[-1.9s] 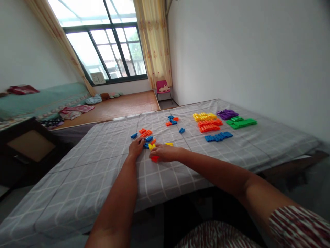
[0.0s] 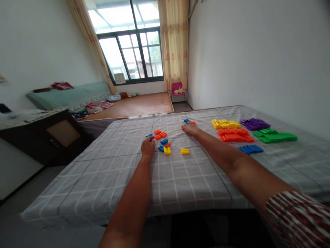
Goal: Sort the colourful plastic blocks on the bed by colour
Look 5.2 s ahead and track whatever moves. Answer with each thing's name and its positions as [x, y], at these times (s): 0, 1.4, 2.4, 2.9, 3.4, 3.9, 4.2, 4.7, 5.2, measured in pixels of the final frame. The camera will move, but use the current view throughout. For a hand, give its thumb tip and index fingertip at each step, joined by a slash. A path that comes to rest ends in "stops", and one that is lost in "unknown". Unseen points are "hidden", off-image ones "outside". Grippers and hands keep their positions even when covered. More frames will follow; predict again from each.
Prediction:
blue block: [191, 126] [191, 126] [181, 139] [179, 145] [180, 142] [237, 142] [231, 146] hidden hidden
blue block: hidden hidden hidden hidden hidden [191, 141] [191, 141] [191, 141] [209, 138]
left hand: [152, 141]/[155, 137] [155, 142]/[158, 139] [168, 141]/[169, 138] [163, 137]/[166, 136] [158, 137]/[160, 137] stops
right hand: [185, 130]/[182, 128] [197, 130]/[194, 128] [184, 143]/[179, 138] [185, 137]/[178, 135] [183, 145]/[177, 142] [239, 146]/[233, 137] [234, 150]/[228, 141] [198, 143]/[192, 138] [213, 141]/[210, 137]

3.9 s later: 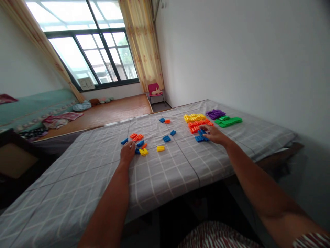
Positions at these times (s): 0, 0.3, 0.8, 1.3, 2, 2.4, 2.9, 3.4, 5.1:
blue block: [167, 138] [167, 138] [167, 138] [180, 133] [212, 134] hidden hidden hidden hidden
bunch of blue blocks: [140, 143] [140, 143] [140, 143] [140, 143] [140, 143] [140, 143] [139, 143] [177, 129] hidden
right hand: [203, 135]/[198, 128] [201, 139]/[196, 132] [171, 140]/[166, 136] [182, 135]/[180, 132] [208, 132]/[210, 132] [174, 134]/[173, 133] [140, 148]/[139, 143] [176, 135]/[175, 129] [169, 135]/[169, 130]

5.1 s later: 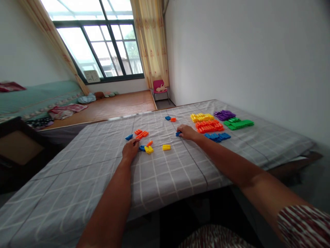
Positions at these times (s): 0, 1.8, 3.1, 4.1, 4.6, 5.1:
blue block: [168, 118] [162, 124] hidden hidden hidden hidden
blue block: [142, 148] [142, 148] [142, 148] [184, 137] [228, 123] hidden
left hand: [137, 143]/[140, 141] [138, 144]/[142, 142] [129, 142]/[133, 138] [133, 144]/[133, 140] [131, 144]/[130, 138] [131, 143]/[129, 138]
right hand: [176, 133]/[175, 129] [162, 127]/[160, 123] [179, 140]/[174, 139] [185, 136]/[181, 134] [228, 122]/[226, 119] [222, 127]/[220, 126]

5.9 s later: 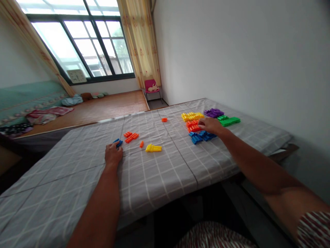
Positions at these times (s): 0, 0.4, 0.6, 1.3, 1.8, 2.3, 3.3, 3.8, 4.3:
bunch of blue blocks: [118, 143] [118, 143] [118, 143] [118, 143] [118, 143] [118, 143] [139, 140] [144, 143] [212, 127]
left hand: [120, 147]/[120, 142] [120, 147]/[120, 143] [120, 147]/[120, 142] [121, 147]/[120, 143] [119, 147]/[119, 142] [119, 147]/[119, 142] [136, 142]/[138, 140] [140, 147]/[141, 144] [130, 141]/[130, 139]
right hand: [200, 126]/[200, 126] [199, 132]/[201, 130] [203, 130]/[203, 127] [189, 132]/[192, 130] [193, 129]/[195, 128] [191, 129]/[193, 126] [155, 143]/[152, 137] [146, 150]/[142, 141] [214, 130]/[211, 123]

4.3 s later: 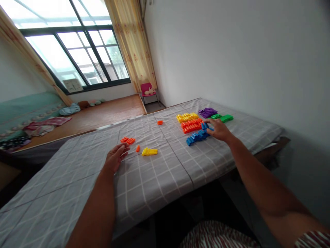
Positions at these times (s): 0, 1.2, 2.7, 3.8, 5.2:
yellow block: [146, 152] [146, 152] [181, 116] hidden hidden
yellow block: [154, 152] [154, 152] hidden [160, 144] [193, 114]
left hand: [125, 147]/[126, 145] [124, 148]/[124, 147] [185, 118]/[185, 113] [130, 144]/[129, 142] [131, 146]/[131, 142]
right hand: [208, 129]/[205, 122] [164, 151]/[158, 150] [157, 148]/[152, 144] [157, 146]/[157, 143] [192, 113]/[192, 112]

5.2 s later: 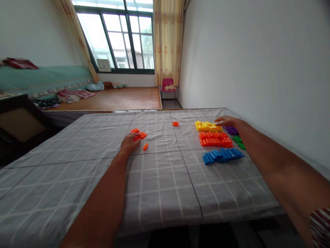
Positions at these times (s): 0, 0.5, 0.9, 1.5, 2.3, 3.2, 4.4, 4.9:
orange block: [142, 136] [151, 136] [168, 133] [205, 131] hidden hidden hidden hidden
orange block: hidden hidden [145, 139] [145, 140] [156, 138] [203, 130] hidden hidden
orange block: [135, 132] [135, 132] [135, 132] [135, 132] [135, 132] [135, 132] [222, 128] hidden
left hand: [140, 140]/[141, 135] [148, 143]/[149, 135] [148, 141]/[148, 137] [133, 134]/[136, 131] [134, 139]/[137, 134] [138, 137]/[139, 131] [141, 139]/[145, 137] [142, 139]/[145, 138]
right hand: [217, 123]/[216, 122] [153, 136]/[152, 131] [173, 130]/[172, 125] [205, 135]/[203, 130] [158, 141]/[152, 139] [204, 130]/[199, 125] [221, 131]/[217, 127] [208, 125]/[204, 123]

